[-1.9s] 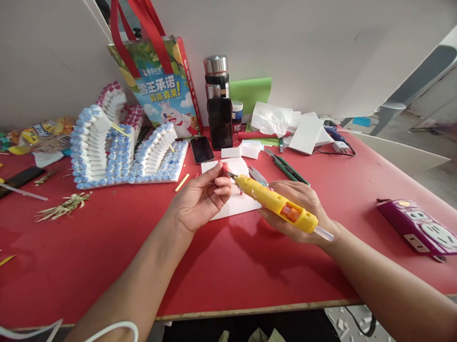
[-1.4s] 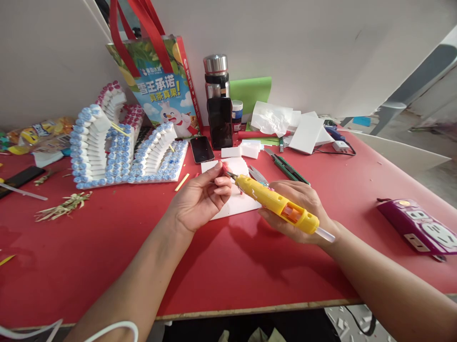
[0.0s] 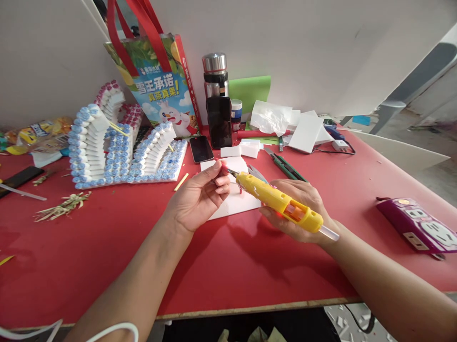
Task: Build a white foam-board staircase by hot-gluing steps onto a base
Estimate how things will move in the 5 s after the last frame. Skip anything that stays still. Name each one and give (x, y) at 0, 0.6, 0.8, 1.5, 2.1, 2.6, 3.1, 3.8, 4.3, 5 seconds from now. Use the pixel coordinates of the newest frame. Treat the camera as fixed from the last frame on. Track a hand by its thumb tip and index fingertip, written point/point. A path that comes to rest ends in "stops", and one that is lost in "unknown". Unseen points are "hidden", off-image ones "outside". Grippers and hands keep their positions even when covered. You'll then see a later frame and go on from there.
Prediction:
yellow hot glue gun: (278, 200) (278, 200) (276, 201) (278, 199) (299, 174) (348, 175) (347, 176) (348, 181) stops
short red stick piece: (224, 167) (222, 166) (222, 166) (224, 168) (221, 164) (237, 174) (220, 189) (217, 192) (223, 187) (223, 189)
left hand: (221, 164)/(219, 164) (219, 163)/(217, 162) (219, 162)/(217, 161) (221, 162)/(219, 163) (222, 163)/(223, 162) (245, 180)/(240, 179) (227, 193)/(224, 195) (226, 189)/(218, 191) (228, 188)/(223, 188) (228, 187)/(224, 188)
right hand: (263, 208)/(280, 212) (263, 207)/(280, 211) (263, 208)/(279, 212) (263, 206)/(279, 209) (283, 184)/(288, 196) (331, 175)/(329, 182) (345, 202)/(357, 202) (237, 187)/(232, 172) (240, 184)/(240, 184) (239, 184)/(239, 182)

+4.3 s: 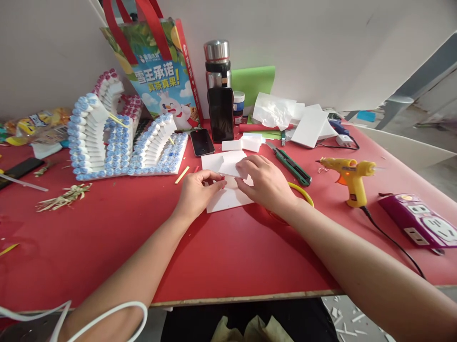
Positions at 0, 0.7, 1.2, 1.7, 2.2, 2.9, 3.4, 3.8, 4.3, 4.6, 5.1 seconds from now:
left hand: (229, 181)/(224, 181) (228, 180)/(225, 181) (229, 180)/(226, 180) (227, 180)/(225, 180) (225, 179)/(223, 180) (226, 180)/(223, 180) (223, 181)/(224, 179) (223, 182)/(224, 182) (222, 181)/(224, 178) (221, 181)/(223, 179) (217, 180)/(220, 178)
right hand: (241, 177)/(241, 177) (240, 178)/(239, 176) (239, 177)/(240, 176) (236, 181)/(228, 169) (236, 181)/(226, 170) (240, 178)/(224, 172) (238, 180)/(224, 173) (239, 179)/(225, 175) (236, 183)/(225, 163) (237, 191)/(224, 167) (234, 192)/(222, 172)

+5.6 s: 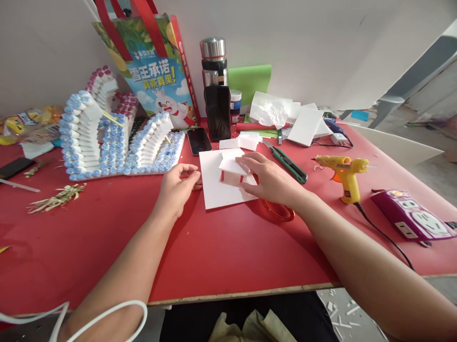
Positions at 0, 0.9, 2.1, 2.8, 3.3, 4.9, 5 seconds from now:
short red stick piece: (222, 176) hidden (208, 162) hidden hidden hidden hidden
white foam-board staircase on base: (228, 177) (218, 169) (200, 158) (218, 144) (210, 195) (221, 176) (221, 176)
scissors with red and yellow handles: (278, 207) (278, 207) (278, 207) (278, 207) (278, 207) (271, 169) (272, 167)
left hand: (200, 173)/(197, 170) (205, 159)/(212, 158) (190, 172)/(186, 166) (217, 189)/(214, 182) (170, 184)/(173, 186) (181, 191)/(181, 186) (182, 191)/(183, 186)
right hand: (244, 183)/(235, 163) (242, 183)/(230, 157) (257, 141)/(247, 153) (251, 153)/(242, 154) (229, 162)/(222, 164) (280, 172)/(272, 169) (292, 174)/(284, 171)

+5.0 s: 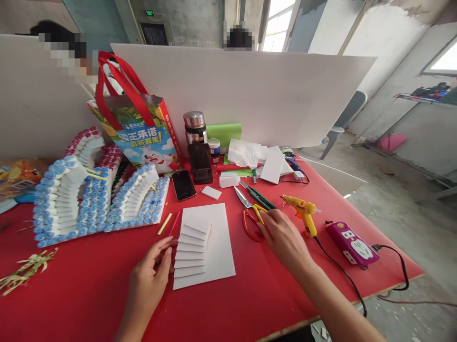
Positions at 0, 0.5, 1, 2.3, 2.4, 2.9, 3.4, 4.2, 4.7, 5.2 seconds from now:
yellow hot glue gun: (303, 210) (303, 210) (308, 208) (269, 188) (270, 189) (250, 189) (251, 198) (250, 199) (259, 200) (258, 197)
small white foam step piece: (211, 192) (211, 192) (211, 192) (185, 189) (178, 200) (184, 210) (218, 203) (213, 215) (220, 222) (210, 217)
scissors with red and yellow handles: (252, 211) (267, 243) stops
left hand: (174, 249)/(173, 240) (180, 249)/(180, 236) (176, 249)/(178, 237) (182, 186)/(190, 179) (170, 195)/(182, 187) (176, 207)/(183, 191) (213, 207)/(210, 185) (206, 211)/(218, 202) (214, 217)/(227, 209) (210, 218)/(214, 206)
right hand: (267, 222)/(262, 218) (343, 241)/(344, 234) (296, 212)/(301, 220) (258, 191)/(258, 197) (259, 192)/(258, 198) (234, 199)/(238, 203) (231, 205)/(237, 205) (234, 206)/(239, 208) (241, 204)/(246, 207) (250, 197)/(246, 205)

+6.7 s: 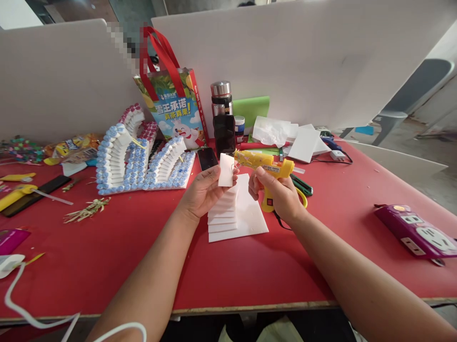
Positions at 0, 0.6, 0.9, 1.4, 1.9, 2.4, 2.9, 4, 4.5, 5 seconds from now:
yellow hot glue gun: (266, 169) (265, 169) (265, 169) (261, 172) (259, 174) (254, 177) (250, 181) (242, 188) (265, 171) (267, 169)
small white foam step piece: (226, 170) (227, 171) (227, 170) (225, 168) (222, 168) (217, 165) (213, 163) (205, 160) (222, 167) (225, 171)
left hand: (221, 167)/(231, 167) (222, 168)/(232, 168) (222, 167)/(232, 168) (219, 167)/(228, 167) (217, 165)/(224, 167) (213, 162)/(218, 154) (208, 159)/(213, 151) (202, 157)/(205, 148) (215, 166)/(225, 163) (219, 170)/(228, 169)
right hand: (257, 168)/(259, 192) (256, 169)/(260, 191) (255, 170)/(259, 192) (252, 174)/(258, 195) (248, 178)/(257, 198) (244, 183)/(254, 201) (240, 188)/(252, 205) (234, 197)/(244, 212) (253, 175)/(254, 190) (255, 172)/(260, 193)

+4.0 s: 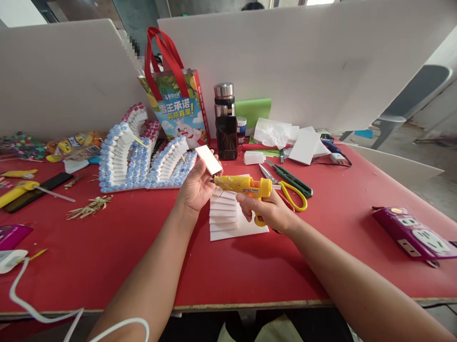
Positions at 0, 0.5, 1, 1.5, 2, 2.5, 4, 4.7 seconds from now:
yellow hot glue gun: (246, 187) (269, 171) (270, 170) (269, 170) (267, 171) (263, 174) (254, 180) (247, 187)
small white foam step piece: (208, 160) (225, 167) (229, 170) (229, 171) (227, 170) (224, 167) (214, 162) (209, 160)
left hand: (206, 157)/(209, 147) (219, 165)/(228, 163) (223, 169)/(231, 169) (223, 169)/(232, 168) (221, 168)/(229, 167) (219, 165)/(225, 165) (210, 159)/(217, 155) (206, 156)/(211, 149)
right hand: (238, 196)/(247, 211) (257, 175)/(257, 190) (259, 173)/(263, 193) (257, 173)/(263, 194) (255, 175)/(262, 196) (252, 177)/(258, 198) (244, 186)/(257, 207) (239, 194)/(251, 211)

